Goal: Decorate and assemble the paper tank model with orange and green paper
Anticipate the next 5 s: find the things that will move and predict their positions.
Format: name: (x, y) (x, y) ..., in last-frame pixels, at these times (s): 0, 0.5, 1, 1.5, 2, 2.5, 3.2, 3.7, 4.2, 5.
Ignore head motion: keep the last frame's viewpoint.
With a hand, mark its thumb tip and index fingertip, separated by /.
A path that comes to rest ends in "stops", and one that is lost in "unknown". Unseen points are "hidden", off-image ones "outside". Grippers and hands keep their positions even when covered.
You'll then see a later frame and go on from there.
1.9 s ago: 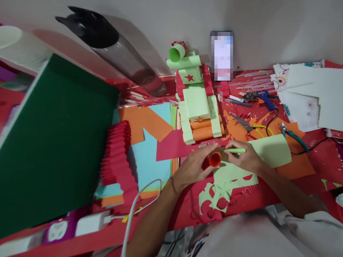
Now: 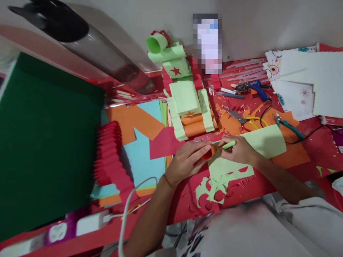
light green pen: (227, 146) (228, 146) (228, 144) (228, 144) (229, 139) (228, 139) (225, 140) (224, 142) (223, 142) (222, 146)
orange paper tube: (209, 152) (208, 152) (177, 145) (193, 143) (191, 145) (189, 145) (186, 147) stops
left hand: (206, 156)/(210, 146) (207, 154)/(211, 144) (182, 148)/(165, 127) (193, 149)/(197, 139) (190, 149)/(195, 141) (192, 154)/(198, 153) (203, 163)/(209, 155) stops
right hand: (222, 150)/(220, 150) (222, 152)/(219, 151) (222, 150)/(221, 150) (220, 150)/(220, 150) (221, 143)/(224, 142) (219, 143)/(223, 142) (219, 143)/(221, 142) (217, 146)/(219, 144) (217, 147)/(218, 145) (215, 151)/(216, 148)

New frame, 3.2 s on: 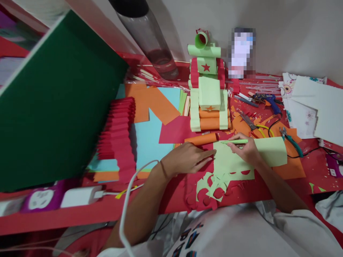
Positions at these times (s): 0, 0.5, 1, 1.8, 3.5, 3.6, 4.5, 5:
light green pen: (234, 141) (233, 143) (232, 144) (231, 147) (242, 140) (243, 138) (251, 134) (254, 134)
orange paper tube: (202, 140) (202, 140) (202, 140) (202, 140) (202, 140) (205, 139) (210, 137) (212, 135)
left hand: (210, 158)/(215, 152) (210, 158)/(214, 153) (210, 158)/(214, 153) (210, 159)/(215, 154) (207, 149)/(207, 148) (204, 145)/(204, 142) (212, 139)/(209, 139) (215, 141)/(216, 136)
right hand: (228, 143)/(229, 143) (227, 145)/(227, 144) (226, 146)/(226, 145) (224, 149)/(224, 148) (232, 142)/(235, 142) (234, 139)/(236, 139) (243, 135)/(243, 134) (246, 134)/(248, 134)

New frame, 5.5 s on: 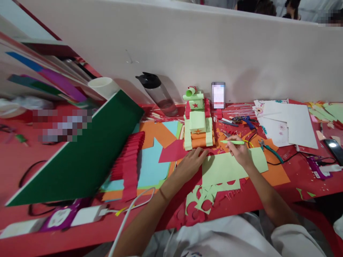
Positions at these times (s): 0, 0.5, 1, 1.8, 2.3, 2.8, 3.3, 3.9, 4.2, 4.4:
light green pen: (234, 142) (230, 142) (233, 139) (229, 138) (227, 142) (220, 146) (213, 146) (202, 153) (195, 155) (190, 157)
orange paper tube: (208, 146) (215, 136) stops
light green paper sheet: (235, 166) (235, 166) (235, 166) (235, 166) (235, 166) (235, 166) (235, 166) (237, 163) (232, 150) (230, 137)
left hand: (197, 159)/(207, 154) (223, 134)/(222, 129) (219, 111)/(211, 106) (212, 147)/(213, 146) (212, 148)/(214, 146) (214, 150)/(217, 147) (204, 147)/(204, 150) (192, 155)/(193, 158) (213, 151)/(212, 152) (215, 147)/(207, 152)
right hand: (228, 142)/(227, 142) (220, 150)/(225, 143) (224, 142)/(230, 140) (231, 135)/(224, 141) (223, 138)/(222, 144) (213, 148)/(216, 149) (217, 167)/(217, 155) (225, 161)/(221, 158) (223, 152)/(218, 153) (218, 136)/(215, 144)

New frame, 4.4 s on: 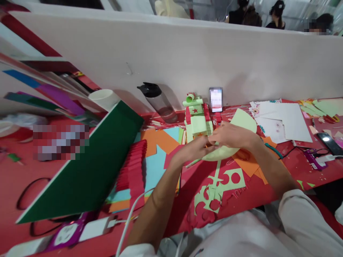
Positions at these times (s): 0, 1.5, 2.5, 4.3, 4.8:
light green paper sheet: (232, 137) (171, 102) (182, 114) (191, 118) (188, 115)
left hand: (219, 147)/(212, 153) (212, 132)/(208, 141) (197, 120)/(196, 132) (201, 125)/(197, 133) (198, 122)/(196, 127)
right hand: (220, 137)/(218, 144) (216, 124)/(218, 113) (241, 152)/(238, 140) (247, 143)/(239, 143) (238, 144)/(233, 139)

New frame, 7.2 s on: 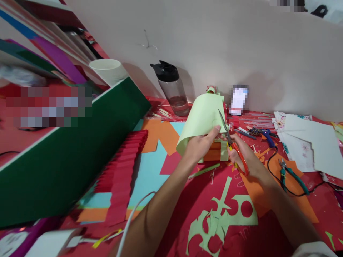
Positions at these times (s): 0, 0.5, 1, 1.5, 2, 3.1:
light green paper sheet: (202, 118) (202, 118) (203, 119) (204, 120) (207, 122) (209, 119)
red and yellow scissors: (230, 141) (231, 141) (231, 141) (233, 142) (237, 144) (237, 142)
left hand: (218, 126)/(218, 137) (220, 126)/(219, 140) (220, 127)/(217, 142) (221, 131)/(217, 145) (223, 136)/(216, 148) (226, 132)/(214, 140)
right hand: (228, 150)/(221, 142) (228, 148)/(223, 143) (229, 149)/(223, 144) (232, 151)/(228, 146) (235, 152)/(232, 148) (235, 152)/(234, 149)

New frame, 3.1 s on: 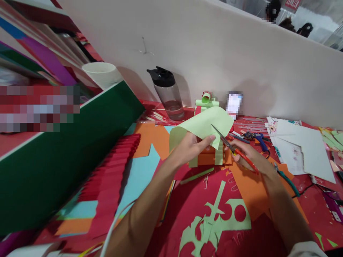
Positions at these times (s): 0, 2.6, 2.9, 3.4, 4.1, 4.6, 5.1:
light green paper sheet: (204, 124) (209, 120) (210, 121) (220, 126) (211, 113) (218, 121) (220, 123)
red and yellow scissors: (230, 146) (320, 164) (249, 136) (253, 135) (238, 152) (234, 147) (234, 147)
left hand: (220, 136)/(209, 144) (217, 132)/(211, 129) (219, 133)/(211, 124) (228, 142)/(224, 128) (214, 128)/(208, 114) (223, 134)/(217, 120) (224, 136)/(218, 126)
right hand: (229, 156)/(228, 153) (290, 169)/(272, 153) (240, 136)/(244, 133) (238, 136)/(245, 132) (240, 157)/(232, 160) (232, 151)/(227, 153) (234, 149)/(235, 157)

